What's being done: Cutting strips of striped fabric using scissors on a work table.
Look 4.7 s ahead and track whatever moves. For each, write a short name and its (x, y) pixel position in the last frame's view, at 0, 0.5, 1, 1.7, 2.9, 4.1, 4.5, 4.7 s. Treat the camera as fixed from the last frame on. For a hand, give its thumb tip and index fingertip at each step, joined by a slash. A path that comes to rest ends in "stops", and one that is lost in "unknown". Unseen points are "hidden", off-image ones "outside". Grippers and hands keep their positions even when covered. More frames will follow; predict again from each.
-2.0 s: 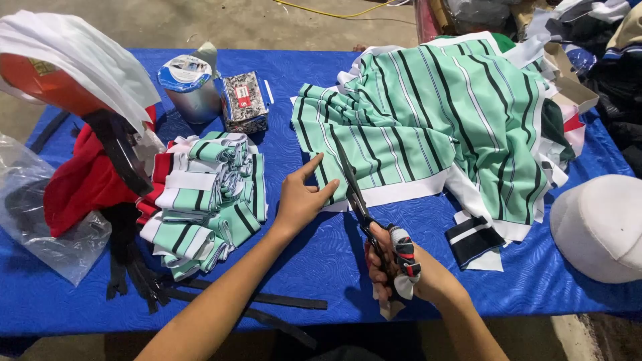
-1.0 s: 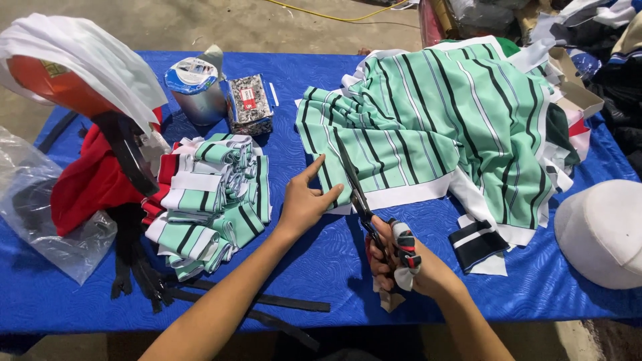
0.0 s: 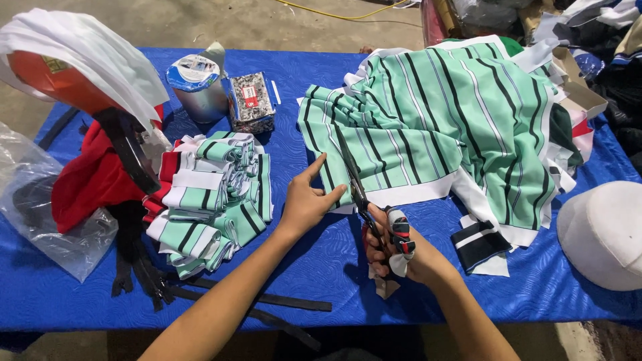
large black tailor scissors with cloth-wrapped handles: (363, 205) (362, 201) (360, 196) (425, 205) (377, 138) (380, 115) (403, 119) (405, 124)
left hand: (342, 191)/(324, 158) (341, 191)/(324, 158) (341, 192)/(326, 159) (363, 202)/(352, 177) (334, 176)/(336, 156) (319, 151)/(326, 134) (361, 130)/(344, 106) (359, 117)/(333, 93)
right hand: (371, 211)/(375, 241) (373, 211)/(371, 235) (365, 201)/(366, 232) (463, 228)/(461, 263) (390, 180)/(397, 173) (372, 145)/(375, 151) (395, 152)/(396, 156) (390, 157)/(390, 165)

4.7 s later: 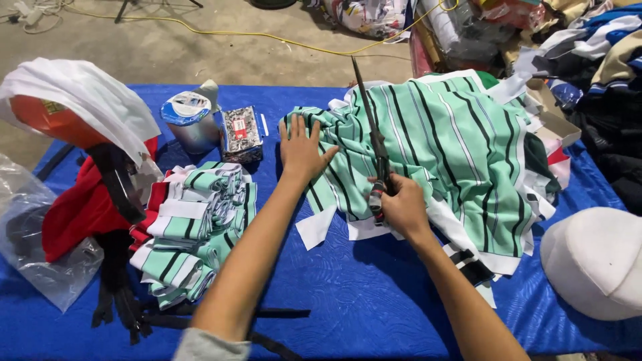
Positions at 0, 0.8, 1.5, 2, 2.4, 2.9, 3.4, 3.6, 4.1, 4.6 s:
large black tailor scissors with cloth-wrapped handles: (381, 153) (389, 150) (367, 241) (350, 240) (343, 236) stops
large mint green striped fabric: (419, 160) (418, 160) (416, 162) (412, 162) (408, 163) (405, 163) stops
left hand: (340, 146)/(317, 123) (327, 197)/(293, 185) (299, 161)/(295, 152) (301, 189)/(289, 178) (308, 191)/(287, 181) (316, 200)/(305, 205) (318, 203)/(304, 211) (317, 201)/(285, 212) stops
right hand: (367, 185)/(368, 193) (379, 183)/(384, 187) (403, 248)/(387, 294) (374, 249)/(366, 290) (358, 244)/(359, 282) (356, 238)/(365, 276) (351, 241)/(366, 278) (349, 243)/(364, 276) (352, 239)/(362, 277) (349, 245)/(367, 280)

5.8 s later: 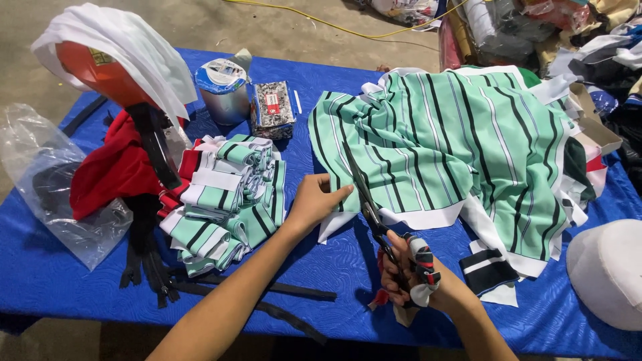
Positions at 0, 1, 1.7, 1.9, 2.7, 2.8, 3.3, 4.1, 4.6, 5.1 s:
left hand: (351, 185)/(323, 196) (337, 176)/(322, 172) (339, 176)/(337, 158) (341, 179)/(332, 152) (343, 183)/(330, 149) (344, 183)/(329, 149) (341, 175)/(337, 168) (347, 182)/(336, 154) stops
right hand: (389, 234)/(401, 273) (392, 233)/(398, 271) (392, 231)/(398, 268) (392, 231)/(396, 268) (382, 231)/(395, 271) (382, 229)/(393, 267) (391, 230)/(397, 266) (380, 225)/(388, 264) (381, 225)/(386, 265) (382, 224)/(387, 258)

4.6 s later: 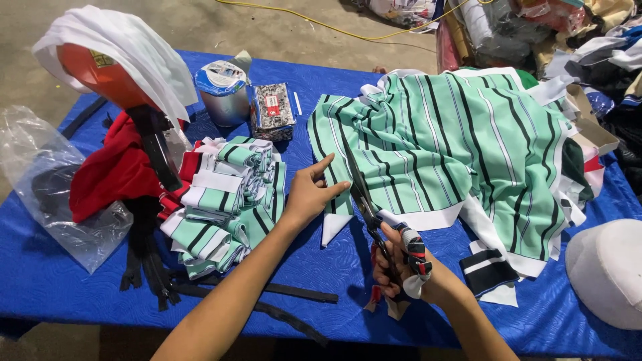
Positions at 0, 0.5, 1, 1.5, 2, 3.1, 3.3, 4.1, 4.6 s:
large black tailor scissors with cloth-wrapped handles: (371, 220) (369, 219) (366, 217) (364, 214) (363, 213) (362, 213) (361, 212) (363, 205) (363, 203)
right hand: (382, 225)/(387, 266) (383, 224)/(389, 259) (377, 219)/(383, 256) (377, 215)/(376, 258) (379, 212)/(368, 256) (373, 214)/(363, 254) (380, 218)/(356, 244) (370, 202)/(363, 244) (369, 199)/(364, 241)

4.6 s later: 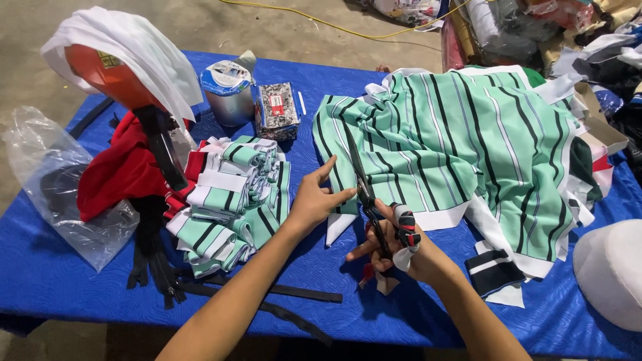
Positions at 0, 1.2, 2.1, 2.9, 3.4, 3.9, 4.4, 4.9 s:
large black tailor scissors with cloth-wrapped handles: (368, 204) (365, 197) (367, 196) (406, 230) (439, 146) (434, 150) stops
large mint green striped fabric: (452, 155) (452, 156) (452, 156) (455, 156) (459, 156) stops
left hand: (352, 190)/(333, 154) (350, 191)/(332, 153) (352, 194)/(333, 154) (314, 171)/(313, 143) (398, 233)/(402, 213) (312, 170)/(325, 158) (367, 199)/(370, 169) (372, 162)/(362, 141)
right hand: (374, 200)/(369, 241) (365, 196)/(368, 237) (370, 192)/(366, 230) (433, 251)/(446, 280) (418, 171)/(439, 182) (373, 209)/(368, 184) (389, 192)/(391, 180) (384, 192)/(386, 193)

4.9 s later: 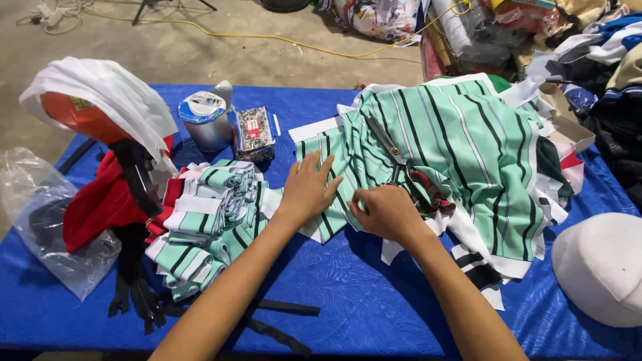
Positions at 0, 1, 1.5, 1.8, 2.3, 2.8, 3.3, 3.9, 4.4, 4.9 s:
large black tailor scissors with cloth-wrapped handles: (401, 162) (400, 160) (399, 164) (402, 162) (384, 138) (382, 144) (387, 156) (390, 157) (386, 154) (440, 137)
left hand: (341, 177)/(332, 157) (359, 175)/(341, 149) (381, 194)/(368, 180) (389, 217)/(371, 180) (396, 228)/(392, 187) (337, 190)/(323, 160) (354, 166)/(344, 141) (350, 153)/(346, 136) (360, 180)/(345, 132) (361, 165)/(322, 133)
right hand: (355, 205)/(358, 205) (406, 186)/(420, 174) (394, 194)/(416, 198) (413, 170)/(410, 180) (434, 159)/(394, 165) (406, 160)/(378, 177) (411, 173)/(367, 196) (401, 167)/(372, 184) (365, 212)/(376, 197) (431, 138)/(418, 150)

